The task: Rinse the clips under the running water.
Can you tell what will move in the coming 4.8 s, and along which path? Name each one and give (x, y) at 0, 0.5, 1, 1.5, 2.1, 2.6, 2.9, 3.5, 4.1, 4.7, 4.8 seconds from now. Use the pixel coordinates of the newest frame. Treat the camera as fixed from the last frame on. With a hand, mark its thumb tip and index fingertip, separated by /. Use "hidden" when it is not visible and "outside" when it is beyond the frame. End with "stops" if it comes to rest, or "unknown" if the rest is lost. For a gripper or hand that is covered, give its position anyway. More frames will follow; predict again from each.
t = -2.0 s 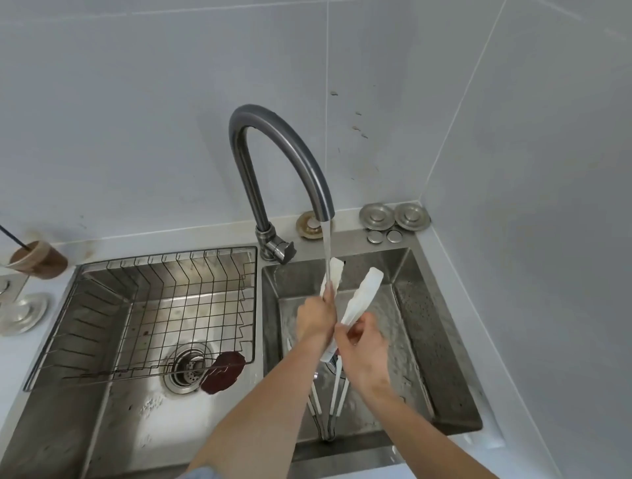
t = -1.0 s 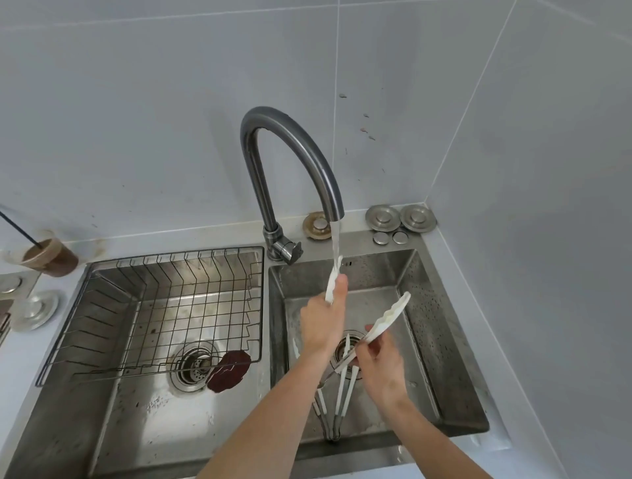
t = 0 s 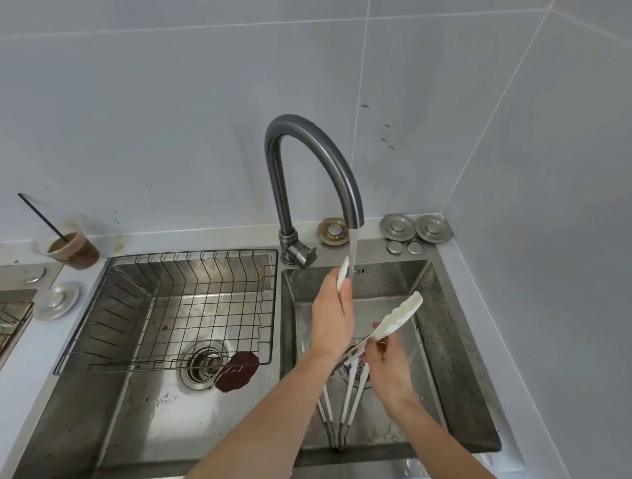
white tongs: (357, 324) (362, 335) (367, 323) (350, 319) (335, 333) (328, 337) (325, 319) (330, 309) (331, 328) (327, 343) (331, 344)
left hand: (346, 276)/(347, 273) (351, 263)/(357, 298) (367, 271)/(368, 252) (339, 284)/(336, 278) (325, 337)/(314, 313) (328, 348)/(310, 317) (319, 329)/(310, 300) (334, 328)/(308, 295) (333, 357)/(308, 320) (326, 349)/(353, 347) (327, 354)/(333, 332)
right hand: (368, 339)/(371, 321) (362, 360)/(375, 354) (367, 337)/(368, 321) (365, 315)/(356, 324) (346, 306)/(340, 318) (344, 294)/(333, 318) (336, 307)/(329, 303) (345, 286)/(335, 296) (342, 292)/(333, 292) (335, 277)/(327, 266) (332, 267)/(326, 275)

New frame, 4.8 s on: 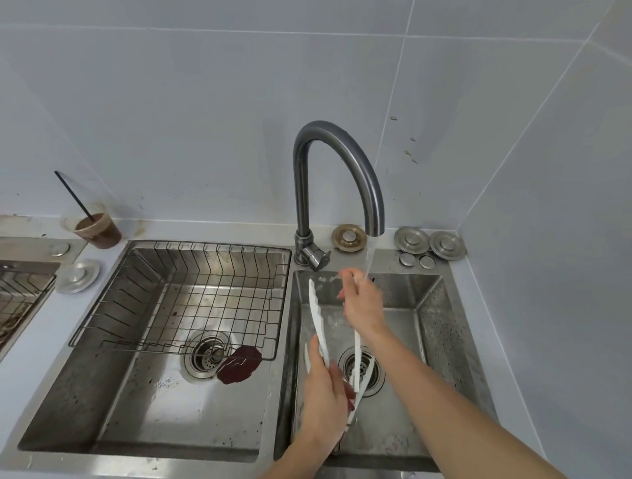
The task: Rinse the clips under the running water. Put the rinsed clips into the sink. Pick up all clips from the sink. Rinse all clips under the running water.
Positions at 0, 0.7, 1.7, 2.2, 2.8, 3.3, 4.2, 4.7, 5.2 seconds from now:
white tongs: (338, 348) (383, 334) (379, 320) (370, 324) (368, 329) (364, 334) (384, 332) (390, 332) (385, 327)
white tongs: (355, 397) (355, 397) (355, 397) (337, 380) (344, 361) (367, 377) (392, 344) (381, 332) (356, 324)
white tongs: (355, 406) (355, 406) (355, 406) (335, 385) (342, 367) (366, 386) (390, 349) (377, 336) (348, 329)
left hand: (333, 357)/(341, 336) (364, 295)/(366, 295) (332, 368)/(315, 373) (324, 393)/(310, 383) (337, 346)/(326, 333) (349, 336)/(335, 326) (369, 296)/(350, 283) (373, 298)/(355, 282) (362, 299)/(350, 304)
right hand: (346, 272)/(338, 280) (397, 313)/(413, 295) (400, 305)/(388, 319) (393, 307)/(382, 316) (393, 315)/(380, 327) (388, 319)/(380, 329) (399, 335)/(418, 311) (397, 338)/(428, 302) (369, 325)/(386, 314)

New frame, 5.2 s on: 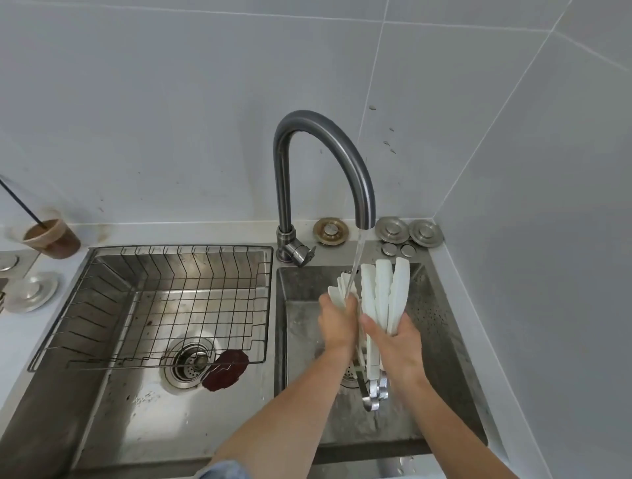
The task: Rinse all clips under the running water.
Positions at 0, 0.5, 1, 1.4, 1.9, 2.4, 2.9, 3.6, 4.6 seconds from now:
white tongs: (375, 318) (376, 316) (375, 314) (375, 319) (376, 320) (378, 311) (325, 305) (344, 315) (342, 303)
white tongs: (367, 324) (369, 321) (370, 319) (371, 322) (374, 324) (378, 315) (326, 312) (342, 322) (342, 309)
white tongs: (360, 330) (364, 327) (363, 324) (369, 328) (374, 330) (377, 320) (326, 320) (340, 330) (341, 315)
left hand: (350, 292)/(338, 297) (352, 277)/(346, 279) (347, 270)/(343, 268) (359, 274)/(347, 283) (357, 280)/(339, 256) (366, 260)/(338, 235) (321, 296)/(287, 252) (352, 304)/(328, 251) (355, 259)/(343, 260)
right hand: (360, 318)/(375, 305) (362, 312)/(374, 304) (376, 299)/(363, 310) (398, 295)/(379, 304) (374, 310)/(408, 294) (386, 310)/(396, 298) (330, 294)/(327, 300) (357, 287)/(353, 289) (363, 282)/(360, 274)

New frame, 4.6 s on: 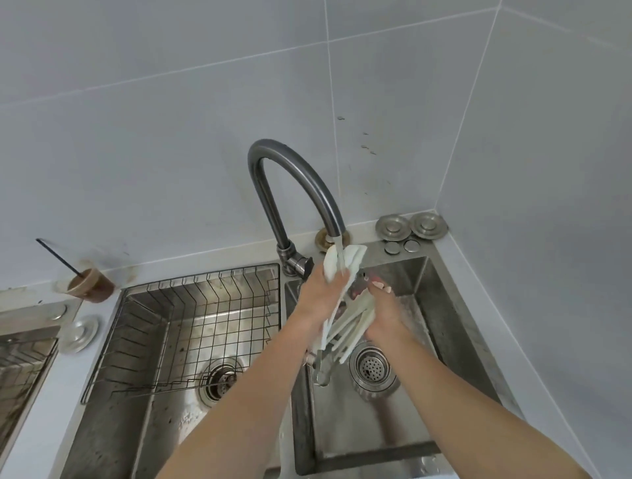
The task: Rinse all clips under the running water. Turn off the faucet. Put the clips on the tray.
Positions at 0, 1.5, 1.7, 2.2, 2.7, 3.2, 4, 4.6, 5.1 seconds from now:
white tongs: (345, 308) (368, 317) (372, 313) (372, 304) (363, 300) (370, 309) (365, 346) (352, 403) (422, 410)
white tongs: (343, 314) (368, 321) (371, 317) (371, 308) (361, 304) (369, 313) (364, 351) (350, 406) (417, 413)
white tongs: (342, 320) (366, 325) (369, 322) (369, 312) (359, 308) (367, 317) (363, 357) (349, 411) (413, 420)
left hand: (346, 265)/(338, 266) (362, 281)/(348, 294) (366, 275)/(353, 287) (362, 264)/(348, 273) (305, 258)/(321, 265) (293, 248)/(315, 258) (353, 339)/(347, 343) (345, 392)/(348, 405) (415, 388)/(417, 403)
right hand: (364, 285)/(361, 278) (391, 295)/(405, 274) (395, 286)/(408, 277) (384, 304)/(396, 283) (374, 305)/(374, 297) (383, 312)/(386, 305) (380, 337)/(382, 334) (365, 392)/(360, 393) (448, 417)/(440, 422)

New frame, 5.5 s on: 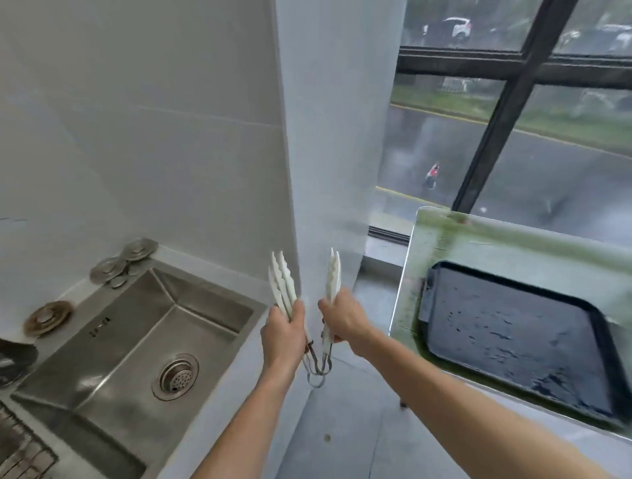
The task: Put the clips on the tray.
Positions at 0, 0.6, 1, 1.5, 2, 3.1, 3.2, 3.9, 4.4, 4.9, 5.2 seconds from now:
white tongs: (310, 308) (502, 306) (484, 300) (472, 302) (476, 302) (468, 296) (478, 291) (559, 314) (558, 318) (578, 334) (571, 338)
white tongs: (309, 312) (501, 309) (483, 302) (471, 306) (475, 305) (479, 301) (479, 301) (480, 299) (491, 297) (531, 313) (515, 314)
white tongs: (308, 318) (501, 314) (482, 305) (470, 309) (470, 310) (475, 303) (475, 303) (479, 300) (488, 294) (495, 290) (495, 290)
left hand: (297, 298)/(300, 316) (497, 290)/(488, 301) (479, 286)/(469, 294) (463, 293)/(451, 299) (462, 286)/(457, 302) (436, 292)/(431, 292) (444, 294)/(435, 291) (490, 322)/(456, 291) (494, 313)/(464, 287) (534, 336)/(511, 314) (526, 339)/(495, 317)
right hand: (324, 301)/(325, 300) (520, 305)/(525, 301) (499, 300)/(506, 301) (486, 307)/(492, 308) (483, 301)/(510, 303) (458, 301)/(492, 292) (472, 296)/(503, 289) (548, 324)/(577, 319) (549, 330)/(581, 322) (567, 346)/(602, 342) (556, 350)/(597, 344)

